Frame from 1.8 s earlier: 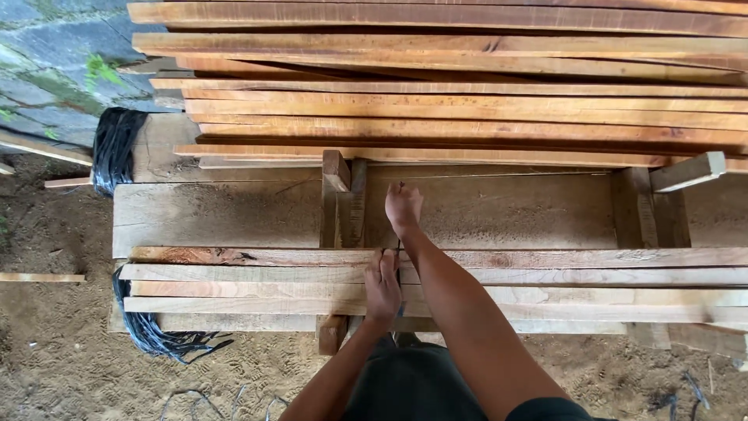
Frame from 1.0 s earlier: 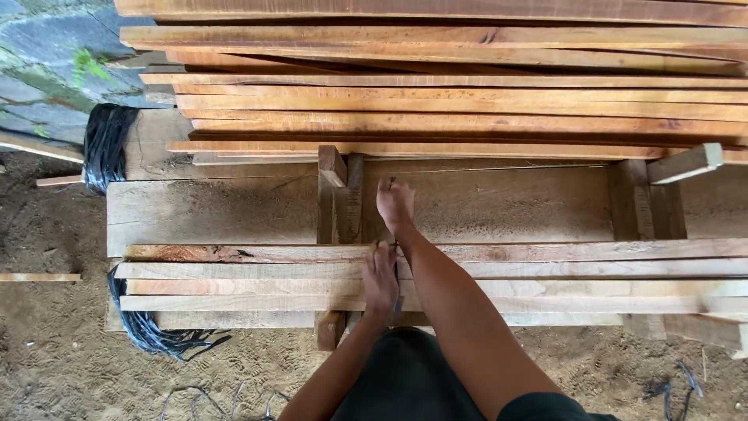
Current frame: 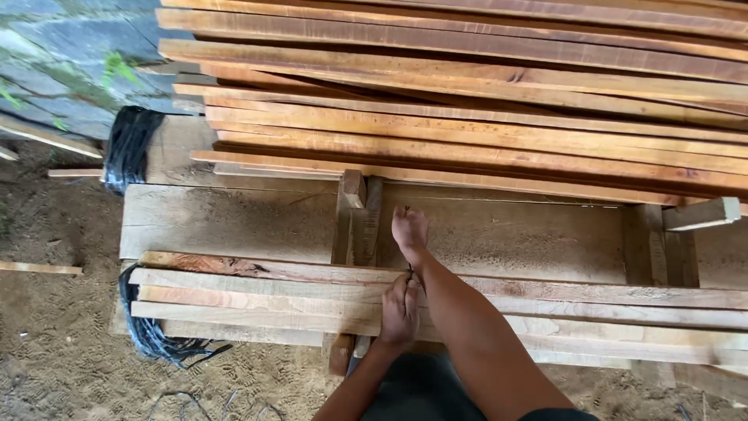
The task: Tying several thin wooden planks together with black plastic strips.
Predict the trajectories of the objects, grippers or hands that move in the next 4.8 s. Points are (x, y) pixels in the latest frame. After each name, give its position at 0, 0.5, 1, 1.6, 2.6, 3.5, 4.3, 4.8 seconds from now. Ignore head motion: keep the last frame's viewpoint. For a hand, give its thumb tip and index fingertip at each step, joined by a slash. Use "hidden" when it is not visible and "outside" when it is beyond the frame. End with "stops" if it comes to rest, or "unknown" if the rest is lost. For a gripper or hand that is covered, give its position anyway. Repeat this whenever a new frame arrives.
black plastic strip: (411, 272) (410, 300) (409, 302) (417, 286) (412, 295) stops
left hand: (413, 285)/(421, 284) (409, 247)/(409, 266) (398, 236)/(399, 247) (406, 255)/(399, 270) (417, 256)/(416, 253) (414, 270)/(411, 262) (417, 271)/(412, 270) (421, 268)/(411, 270)
right hand: (400, 208)/(403, 228) (463, 243)/(446, 274) (410, 288)/(410, 302) (409, 287)/(414, 283) (420, 288)/(417, 304) (389, 238)/(389, 255) (423, 272)/(422, 269) (422, 274)/(417, 272)

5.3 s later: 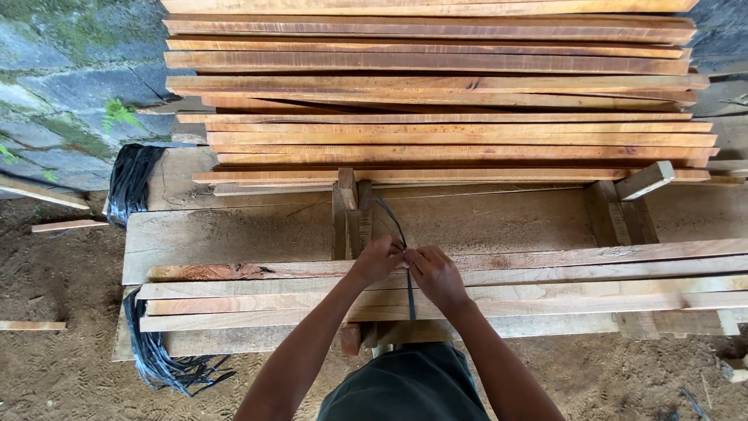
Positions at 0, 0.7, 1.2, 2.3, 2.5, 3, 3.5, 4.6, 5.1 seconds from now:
left hand: (410, 257)/(403, 252) (400, 262)/(389, 246) (401, 262)/(389, 251) (396, 260)/(398, 257) (404, 265)/(399, 262) (399, 262)/(393, 263) (402, 261)/(393, 262) (403, 270)/(387, 261) (401, 266)/(394, 264)

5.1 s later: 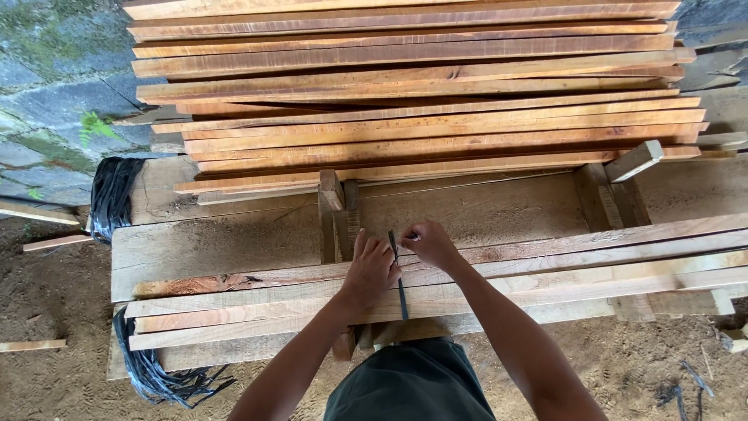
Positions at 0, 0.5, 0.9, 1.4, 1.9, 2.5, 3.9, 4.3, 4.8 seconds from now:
left hand: (396, 265)/(389, 264) (405, 271)/(386, 267) (406, 262)/(392, 263) (400, 266)/(392, 269) (400, 268)/(390, 272) (350, 251)/(337, 266) (338, 251)/(331, 252) (338, 296)/(326, 267) (341, 314)/(328, 278)
right hand: (400, 246)/(402, 245) (398, 239)/(406, 235) (388, 231)/(391, 244) (378, 232)/(393, 243) (384, 229)/(394, 233) (422, 240)/(436, 254) (436, 248)/(441, 232) (430, 257)/(441, 234) (425, 273)/(442, 246)

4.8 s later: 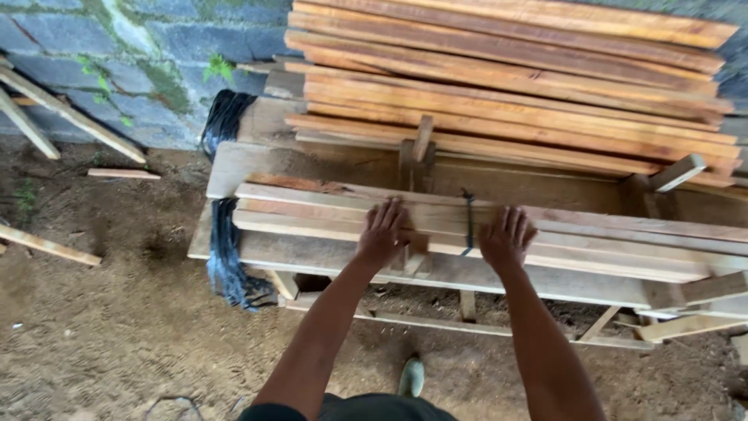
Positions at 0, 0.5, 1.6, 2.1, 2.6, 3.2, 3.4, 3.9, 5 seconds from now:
black plastic strip: hidden hidden (235, 206) (215, 189) (247, 185) (396, 223) (413, 233) (415, 197) (534, 201)
left hand: (407, 244)/(405, 210) (307, 237)/(308, 191) (235, 203)/(237, 209) (206, 170)/(216, 174) (243, 155)/(245, 156) (404, 228)/(411, 222) (402, 221)/(418, 222) (348, 164)/(362, 173) (510, 174)/(517, 186)
right hand: (488, 225)/(507, 208) (387, 218)/(415, 200) (392, 213)/(409, 201) (388, 211)/(408, 203) (378, 212)/(390, 207) (399, 244)/(401, 260) (429, 246)/(419, 256) (470, 229)/(461, 232) (572, 207)/(584, 175)

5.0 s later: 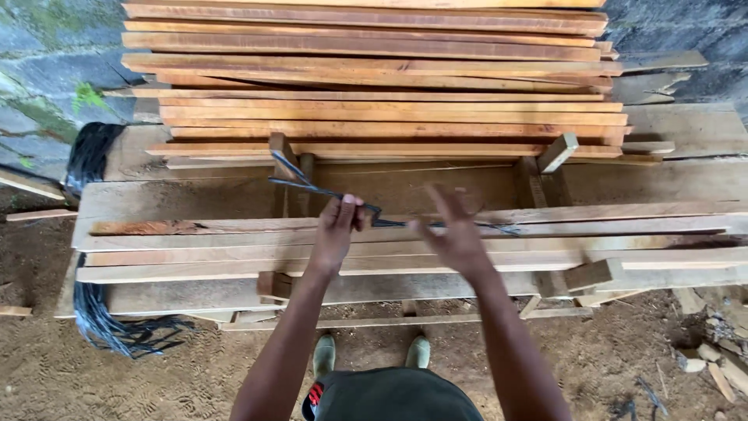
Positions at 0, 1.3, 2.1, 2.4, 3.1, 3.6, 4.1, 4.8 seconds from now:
black plastic strip: (380, 219) (454, 187) (424, 172) (433, 169) (506, 193) (503, 189) (503, 197) (512, 164)
left hand: (347, 194)/(360, 205) (458, 209)/(463, 197) (356, 148)/(368, 156) (364, 153)/(371, 158) (485, 162)/(484, 169) (482, 158)/(480, 162) (492, 149)/(492, 157) (484, 156)/(482, 155)
right hand: (408, 223)/(420, 183) (470, 207)/(459, 216) (522, 203)/(514, 201) (544, 192)/(537, 188) (531, 184)/(528, 153) (535, 175)/(525, 180) (527, 173)/(513, 174) (532, 171)/(527, 167)

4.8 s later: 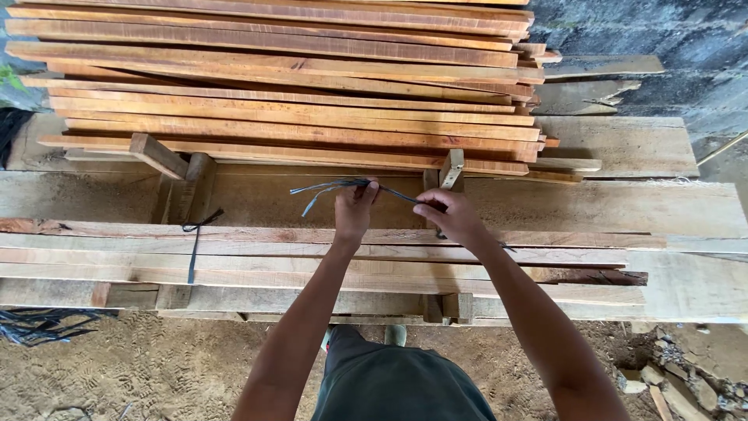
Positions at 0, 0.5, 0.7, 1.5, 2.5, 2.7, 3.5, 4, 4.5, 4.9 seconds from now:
black plastic strip: (403, 196) (394, 206) (394, 204) (394, 203) (387, 218) (388, 224) (373, 226) (409, 224) (414, 247) (416, 276)
left hand: (377, 184)/(379, 182) (392, 233)/(387, 229) (393, 230)/(383, 230) (391, 231)/(388, 230) (384, 310)/(390, 310) (366, 314)/(378, 309) (409, 289)/(399, 293) (395, 300)/(409, 292) (390, 313)/(398, 307) (390, 332)/(403, 319)
right hand: (417, 208)/(416, 202) (414, 211)/(411, 215) (417, 208)/(413, 212) (425, 205)/(421, 201) (406, 215)/(406, 219) (405, 219)/(405, 224) (399, 218)/(416, 231) (409, 216)/(421, 226) (415, 269)/(424, 281) (420, 311)/(423, 315)

